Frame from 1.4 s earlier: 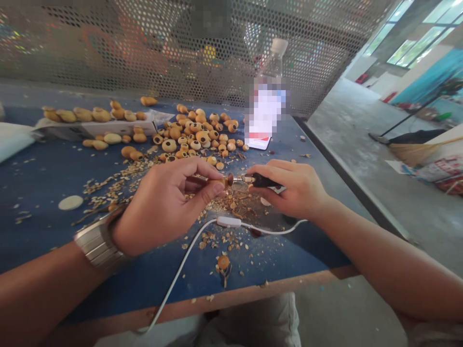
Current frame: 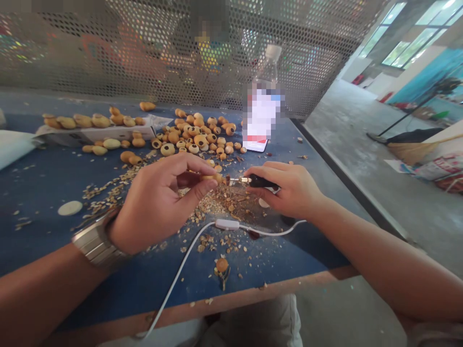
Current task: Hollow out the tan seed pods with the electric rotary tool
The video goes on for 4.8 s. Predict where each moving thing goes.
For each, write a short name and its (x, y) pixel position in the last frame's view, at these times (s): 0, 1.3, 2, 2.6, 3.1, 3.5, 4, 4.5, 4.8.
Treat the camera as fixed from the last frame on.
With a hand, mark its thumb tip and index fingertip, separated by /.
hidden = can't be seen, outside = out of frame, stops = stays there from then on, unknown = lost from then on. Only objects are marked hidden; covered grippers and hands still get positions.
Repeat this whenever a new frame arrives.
black electric rotary tool with white cord: (260, 181) (260, 182) (264, 183) (263, 186) (263, 180) (258, 184) (257, 190) (252, 203) (252, 208)
tan seed pod: (215, 179) (203, 179) (210, 176) (206, 185) (203, 187) (201, 188) (196, 180) (198, 188) (201, 191)
left hand: (217, 184)/(215, 180) (202, 178)/(207, 176) (212, 178)/(217, 172) (208, 185)/(217, 189) (222, 219)/(219, 223) (224, 197)/(219, 194) (221, 187)/(215, 186) (226, 211)/(215, 196) (228, 217)/(217, 202)
right hand: (248, 191)/(245, 177) (249, 191)/(245, 179) (247, 189)/(251, 181) (246, 191)/(252, 189) (244, 188)/(250, 183) (241, 195)/(245, 184) (240, 203)/(242, 191) (242, 219)/(240, 206) (241, 224)/(239, 209)

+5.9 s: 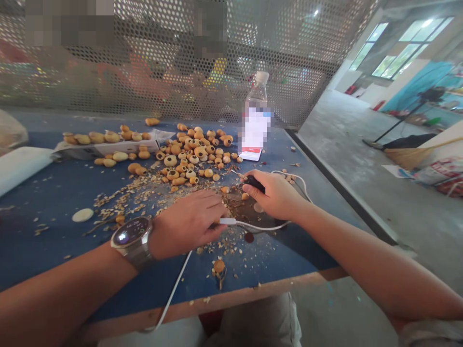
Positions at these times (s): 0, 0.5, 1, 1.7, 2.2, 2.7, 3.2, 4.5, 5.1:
black electric rotary tool with white cord: (255, 184) (256, 189) (256, 190) (255, 190) (254, 192) (254, 196) stops
tan seed pod: hidden (208, 187) (211, 185) (210, 187) (212, 187) (217, 194) stops
left hand: (227, 224)/(224, 223) (214, 194)/(213, 180) (219, 193)/(214, 183) (221, 197)/(217, 184) (220, 197)/(218, 184) (220, 200)/(222, 190) (220, 201)/(222, 193) stops
right hand: (244, 186)/(244, 185) (239, 194)/(247, 193) (238, 197)/(246, 194) (240, 197)/(242, 193) (238, 201)/(241, 193) (239, 203)/(245, 196) (243, 200)/(245, 196) (246, 200)/(246, 197) (247, 200)/(246, 197)

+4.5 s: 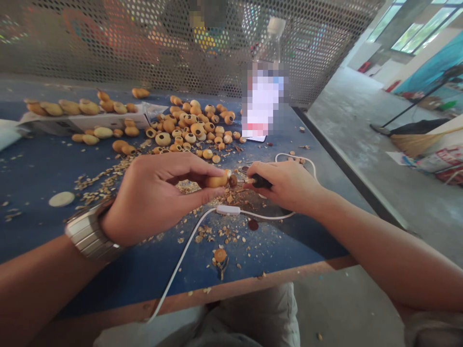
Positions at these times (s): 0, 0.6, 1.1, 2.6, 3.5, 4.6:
black electric rotary tool with white cord: (260, 181) (261, 181) (260, 181) (261, 181) (263, 170) (266, 166)
tan seed pod: (216, 179) (216, 180) (216, 180) (216, 181) (212, 171) (211, 172)
left hand: (223, 186)/(224, 176) (223, 186)/(223, 177) (222, 187)/(224, 178) (223, 188)/(223, 177) (217, 178)/(218, 170) (217, 179)/(219, 168)
right hand: (250, 185)/(250, 181) (251, 184)/(250, 181) (252, 185)/(250, 181) (253, 184)/(250, 181) (248, 185)/(247, 169) (251, 179)/(252, 157)

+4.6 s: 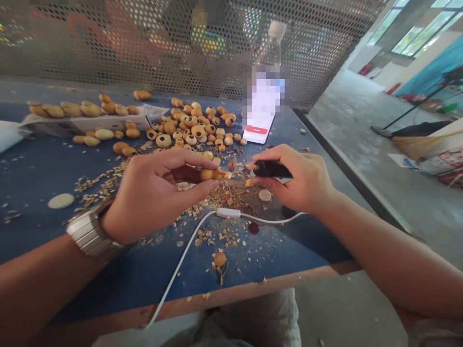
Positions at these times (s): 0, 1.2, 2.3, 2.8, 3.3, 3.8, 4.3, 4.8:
black electric rotary tool with white cord: (267, 169) (261, 173) (260, 173) (260, 174) (262, 171) (259, 174) stops
right hand: (251, 182)/(253, 160) (250, 187)/(246, 168) stops

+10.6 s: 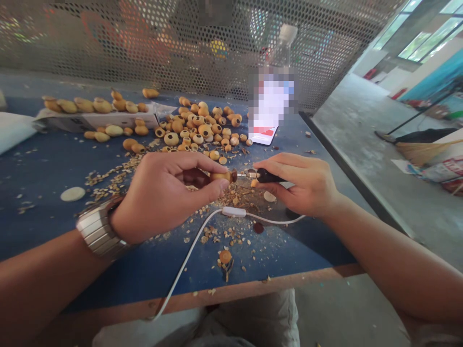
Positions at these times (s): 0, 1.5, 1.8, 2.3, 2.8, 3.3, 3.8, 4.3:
tan seed pod: (220, 177) (221, 176) (220, 177) (218, 169) (218, 168) (218, 166) (221, 173) (222, 171)
left hand: (228, 182)/(229, 177) (228, 182)/(229, 173) (229, 184)/(230, 176) (226, 180)/(226, 167) (225, 176)/(227, 165) (226, 178)/(225, 162) (229, 182)/(229, 169) (230, 180)/(228, 169)
right hand: (257, 188)/(254, 170) (258, 185)/(255, 168) (259, 185)/(254, 170) (261, 179)/(258, 163) (260, 182)/(258, 164) stops

